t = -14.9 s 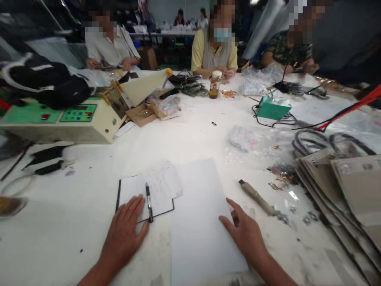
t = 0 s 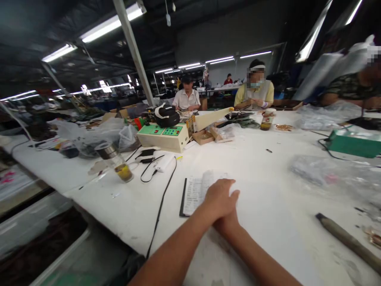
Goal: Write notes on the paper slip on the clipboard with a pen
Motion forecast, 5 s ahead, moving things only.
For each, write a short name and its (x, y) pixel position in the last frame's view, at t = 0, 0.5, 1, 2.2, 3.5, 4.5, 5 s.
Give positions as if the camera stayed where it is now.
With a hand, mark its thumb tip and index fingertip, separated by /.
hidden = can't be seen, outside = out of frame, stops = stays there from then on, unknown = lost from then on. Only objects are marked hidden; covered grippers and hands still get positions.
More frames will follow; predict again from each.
black pen: hidden (202, 187) (237, 191) (236, 198) stops
left hand: (236, 191)/(234, 181) (208, 177)/(206, 173) (208, 178)/(208, 173) (214, 186)/(215, 180) stops
right hand: (200, 198)/(203, 195) (200, 207)/(202, 207) (236, 189)/(229, 185) (226, 191)/(225, 190) stops

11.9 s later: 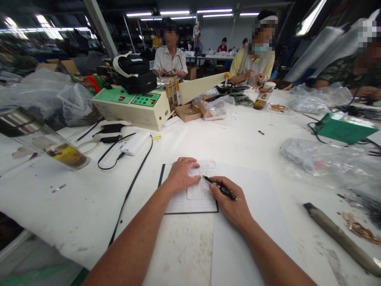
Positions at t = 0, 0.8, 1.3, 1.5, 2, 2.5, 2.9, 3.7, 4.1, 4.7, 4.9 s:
right hand: (212, 185)/(209, 182) (213, 185)/(210, 183) (213, 184)/(211, 186) (212, 184)/(213, 188) stops

